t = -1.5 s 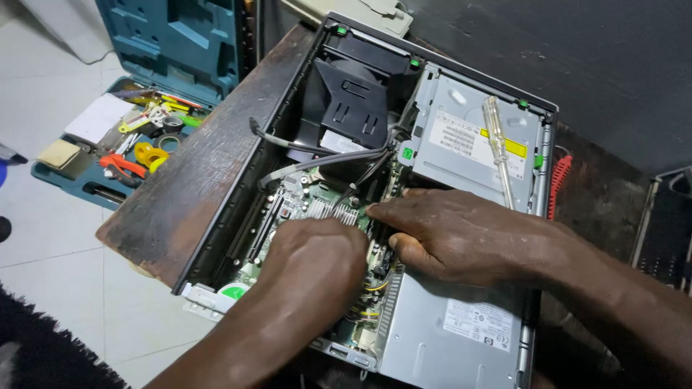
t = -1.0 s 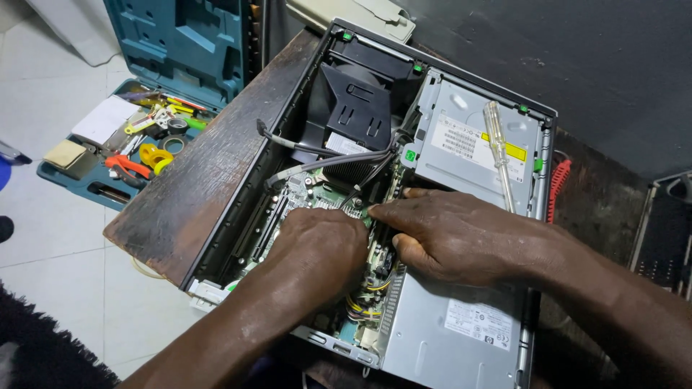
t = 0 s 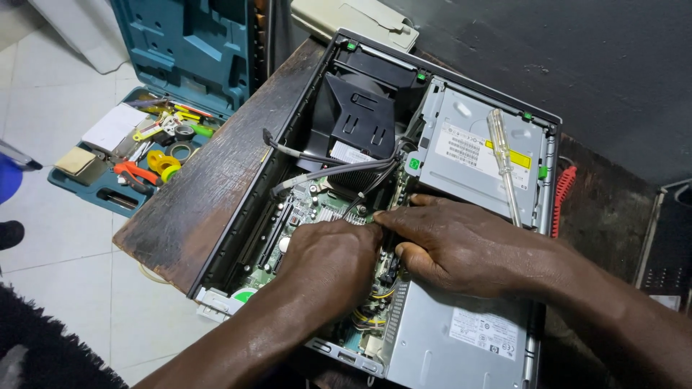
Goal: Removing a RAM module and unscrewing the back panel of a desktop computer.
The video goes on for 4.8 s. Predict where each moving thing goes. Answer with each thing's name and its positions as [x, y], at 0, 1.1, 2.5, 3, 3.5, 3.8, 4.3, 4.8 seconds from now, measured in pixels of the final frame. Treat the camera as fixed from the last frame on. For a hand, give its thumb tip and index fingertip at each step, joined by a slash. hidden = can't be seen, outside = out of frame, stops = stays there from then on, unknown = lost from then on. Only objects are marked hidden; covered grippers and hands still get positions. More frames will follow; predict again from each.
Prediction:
left hand: [350, 260]/[378, 241] [321, 260]/[322, 271] [319, 260]/[311, 278] [324, 257]/[321, 277] [322, 261]/[321, 272] [336, 269]/[332, 279] [349, 272]/[330, 286] [322, 292]/[316, 283]
right hand: [402, 251]/[371, 234] [402, 248]/[371, 216] stops

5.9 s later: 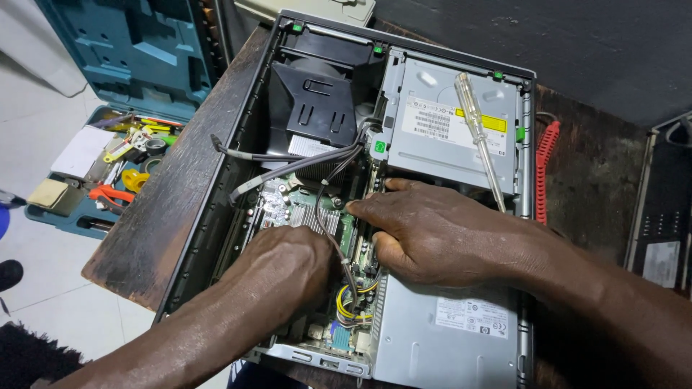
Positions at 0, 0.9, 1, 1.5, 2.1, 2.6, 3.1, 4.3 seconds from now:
green RAM module: hidden hidden hidden hidden hidden hidden [362, 238] [339, 219]
left hand: [315, 277]/[313, 280] [342, 265]/[321, 274] [321, 250]/[308, 254] [303, 213]/[291, 229] [317, 230]/[310, 218] [311, 231]/[306, 224] [341, 254]/[348, 262] [339, 243]/[348, 260]
right hand: [381, 238]/[346, 210] [366, 228]/[337, 214] [357, 225]/[338, 223] [363, 226]/[342, 222] [356, 206]/[376, 222] [365, 223]/[387, 233] [384, 271]/[375, 247] [366, 260]/[356, 227]

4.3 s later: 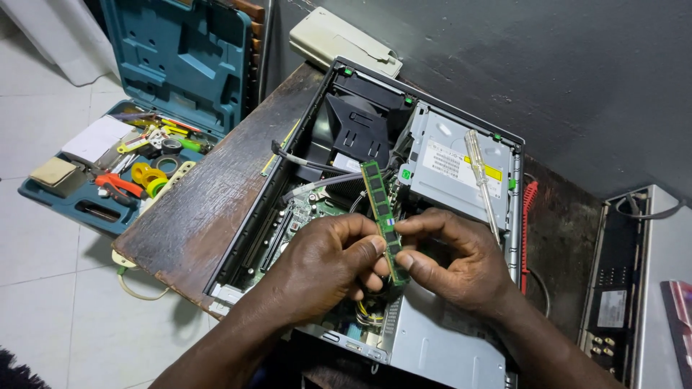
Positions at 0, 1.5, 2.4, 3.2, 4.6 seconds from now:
green RAM module: [384, 221] [363, 201] [369, 217] [393, 223] [443, 156]
left hand: [382, 240]/[388, 255] [339, 192]/[356, 214] [362, 217]/[350, 219] [361, 206]/[377, 232] [347, 220]/[371, 203]
right hand: [402, 257]/[397, 229] [458, 210]/[449, 199] [440, 228]/[435, 211] [422, 252]/[410, 221] [443, 185]/[433, 174]

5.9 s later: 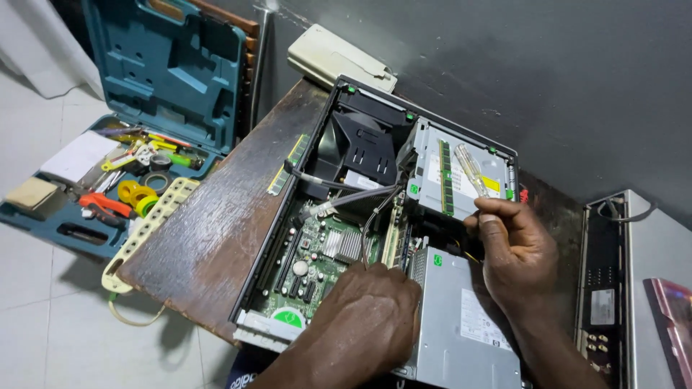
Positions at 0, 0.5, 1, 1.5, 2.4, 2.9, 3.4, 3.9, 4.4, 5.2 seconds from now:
clear-handled tester screwdriver: [474, 176] [474, 176] [474, 176] [474, 176] [474, 176] [474, 176] [475, 176] [473, 172] [479, 176] [461, 271]
left hand: [407, 304]/[402, 313] [406, 311]/[402, 312] [407, 309]/[407, 308] [411, 320]/[407, 309] [422, 370]/[384, 328] [413, 345]/[397, 309] [342, 265]/[358, 230] [361, 241]/[356, 187] [341, 234]/[379, 190] [363, 312]/[377, 319]
right hand: [486, 217]/[478, 203] [488, 216]/[480, 204] [490, 216]/[480, 203] [488, 215]/[479, 205] [476, 216]/[467, 206] [477, 214]/[467, 206] [482, 186]/[478, 163] [481, 185]/[477, 165] [487, 183]/[483, 159] [444, 286]/[420, 279]

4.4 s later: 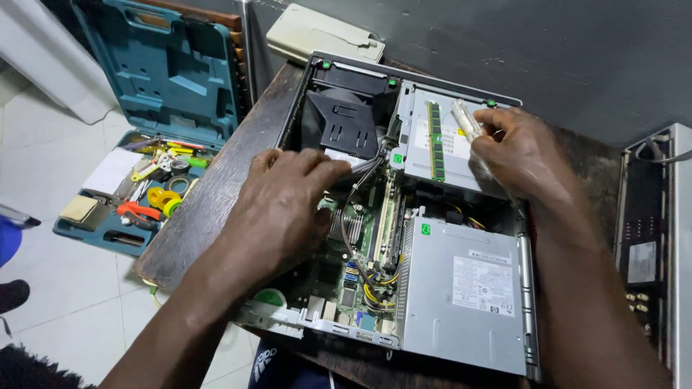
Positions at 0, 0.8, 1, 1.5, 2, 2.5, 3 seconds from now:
clear-handled tester screwdriver: [476, 134] [445, 237] [452, 230] [450, 228] [455, 228] [463, 232] [459, 237]
left hand: [318, 213]/[351, 164] [344, 287]/[356, 292] [380, 287]/[384, 292] [384, 286]/[389, 280] [381, 282]/[393, 278] [330, 300]/[357, 297] [336, 291]/[328, 301]
right hand: [480, 140]/[477, 115] [421, 254]/[403, 249] [436, 239]/[410, 242] [436, 239]/[411, 246] [441, 235]/[414, 243] [450, 236]/[423, 244] [450, 222]/[421, 238]

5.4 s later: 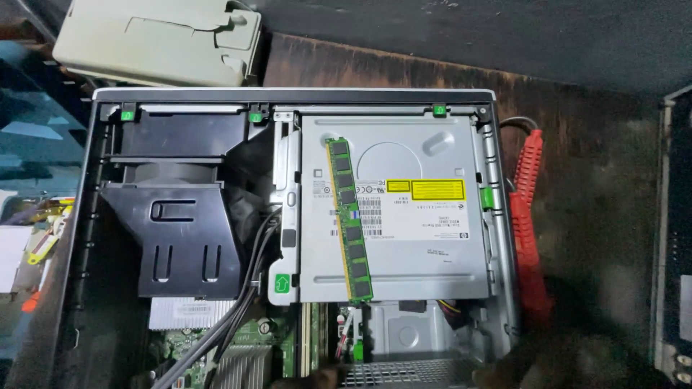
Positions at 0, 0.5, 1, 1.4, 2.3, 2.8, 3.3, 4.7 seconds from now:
clear-handled tester screwdriver: hidden hidden outside outside outside [238, 368] [240, 373] outside

